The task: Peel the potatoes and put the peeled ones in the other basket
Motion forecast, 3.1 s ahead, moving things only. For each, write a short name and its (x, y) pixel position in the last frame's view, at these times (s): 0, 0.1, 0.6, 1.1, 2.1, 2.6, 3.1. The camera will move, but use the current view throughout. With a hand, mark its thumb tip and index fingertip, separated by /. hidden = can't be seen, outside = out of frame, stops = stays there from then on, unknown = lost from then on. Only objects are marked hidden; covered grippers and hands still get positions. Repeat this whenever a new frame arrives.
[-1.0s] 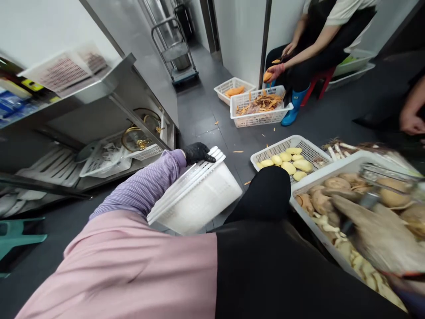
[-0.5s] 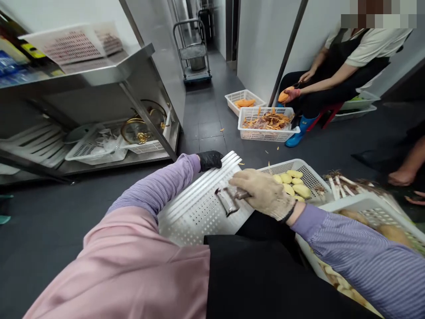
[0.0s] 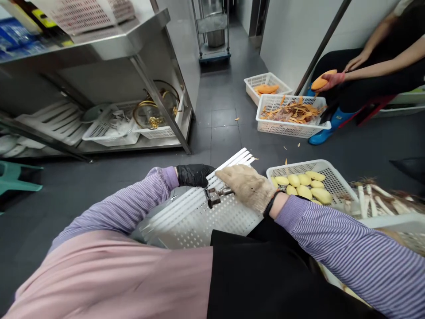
metal vegetable peeler: (214, 196) (217, 198) (218, 188) (218, 181) (229, 182) (282, 138) (304, 156)
stack of white plastic baskets: (199, 217) (201, 217) (208, 214) (217, 214) (233, 199) (283, 198) (283, 198)
single empty white plastic basket: hidden hidden hidden hidden (231, 136) (287, 112) (296, 130)
left hand: (208, 188)/(219, 183) (206, 188)/(219, 184) (214, 179)/(217, 175) (217, 179)/(218, 180) (237, 102)/(219, 110) (275, 143)/(273, 141) (289, 150)/(285, 149)
right hand: (231, 184)/(217, 180) (231, 181)/(220, 180) (230, 176)/(227, 177) (236, 177)/(230, 175) (245, 172)/(232, 162) (300, 152)/(293, 132) (317, 173)/(313, 166)

